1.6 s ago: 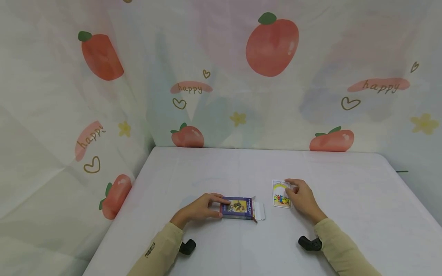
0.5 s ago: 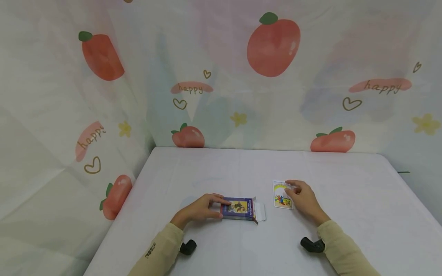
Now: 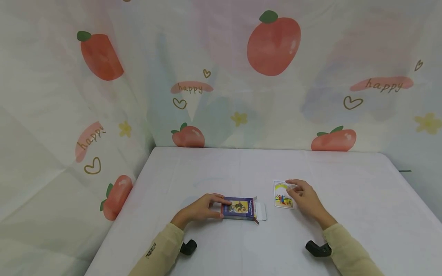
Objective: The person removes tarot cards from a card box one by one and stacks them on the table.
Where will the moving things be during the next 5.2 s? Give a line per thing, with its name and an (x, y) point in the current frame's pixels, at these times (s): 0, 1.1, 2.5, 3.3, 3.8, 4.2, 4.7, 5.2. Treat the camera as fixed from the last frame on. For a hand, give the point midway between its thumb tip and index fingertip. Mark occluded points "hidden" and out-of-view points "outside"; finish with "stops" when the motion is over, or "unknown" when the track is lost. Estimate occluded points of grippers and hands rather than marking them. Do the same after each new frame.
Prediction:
tarot card with blue-clad figure and column of yellow coins: hidden hidden hidden (260, 209) (263, 207) (266, 205) (275, 199) (282, 196)
right hand: (294, 185) (265, 211) (261, 213) (268, 211) (274, 207) (279, 206) (287, 197) (293, 189)

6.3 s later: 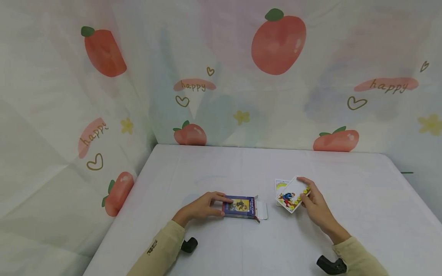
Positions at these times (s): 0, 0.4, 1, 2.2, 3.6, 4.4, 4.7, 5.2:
right hand: (306, 184) (303, 187) (306, 184) (300, 184) (298, 185) (297, 186) stops

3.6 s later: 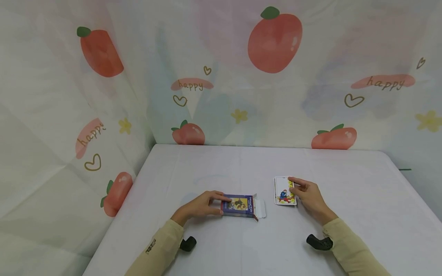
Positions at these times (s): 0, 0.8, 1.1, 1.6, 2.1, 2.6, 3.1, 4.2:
right hand: (296, 183) (295, 184) (295, 185) (294, 186) (293, 187) (294, 185) (295, 184) (282, 190)

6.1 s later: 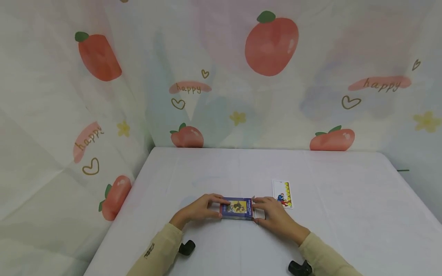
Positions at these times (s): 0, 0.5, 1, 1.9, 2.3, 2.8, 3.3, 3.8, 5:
tarot card with red-robed figure and yellow coins: hidden (256, 208) (260, 208) (265, 205) (270, 202) (276, 203) (280, 198) (287, 194) (287, 191)
right hand: (260, 212) (264, 211) (270, 209) (280, 206) (282, 197) (285, 193) (290, 189) (297, 184) (297, 181)

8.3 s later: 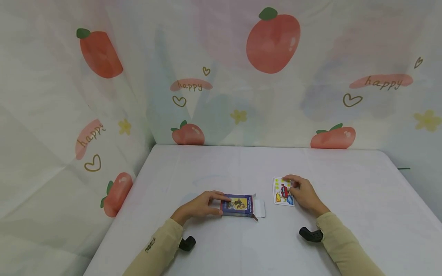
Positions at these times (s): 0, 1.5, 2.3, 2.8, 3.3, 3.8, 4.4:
right hand: (295, 183) (296, 179) (284, 188) (271, 202) (265, 206) (263, 204) (260, 205)

